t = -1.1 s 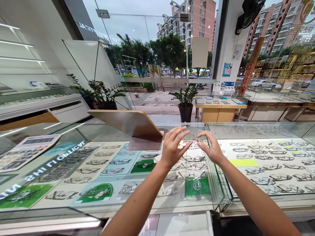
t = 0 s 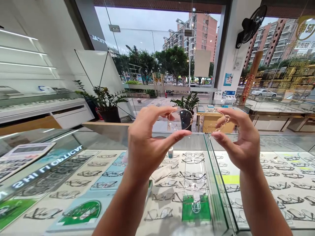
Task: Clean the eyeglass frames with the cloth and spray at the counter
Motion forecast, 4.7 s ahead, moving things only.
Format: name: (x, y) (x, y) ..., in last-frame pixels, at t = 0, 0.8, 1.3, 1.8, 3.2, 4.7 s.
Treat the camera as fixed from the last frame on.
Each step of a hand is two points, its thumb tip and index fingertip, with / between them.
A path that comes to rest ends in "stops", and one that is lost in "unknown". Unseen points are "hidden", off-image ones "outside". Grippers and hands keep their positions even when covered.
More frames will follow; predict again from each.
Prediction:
thin gold-rimmed eyeglasses: (198, 120) (197, 115) stops
left hand: (189, 129)/(179, 111) (188, 125)/(181, 108) (189, 122)/(177, 106) (187, 119)/(175, 108) (190, 121)/(179, 110) (192, 118)/(180, 107)
right hand: (211, 133)/(217, 112) (213, 123)/(219, 110) (214, 122)/(218, 111) (215, 122)/(218, 110) (215, 122)/(215, 109) (211, 125)/(215, 109)

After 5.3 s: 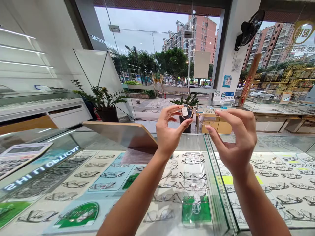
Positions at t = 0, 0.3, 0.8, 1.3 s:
left hand: (192, 118)/(181, 107) (190, 119)/(172, 108) stops
right hand: (210, 127)/(212, 110) (210, 122)/(215, 108) (218, 115)/(215, 106) (221, 114)/(218, 109)

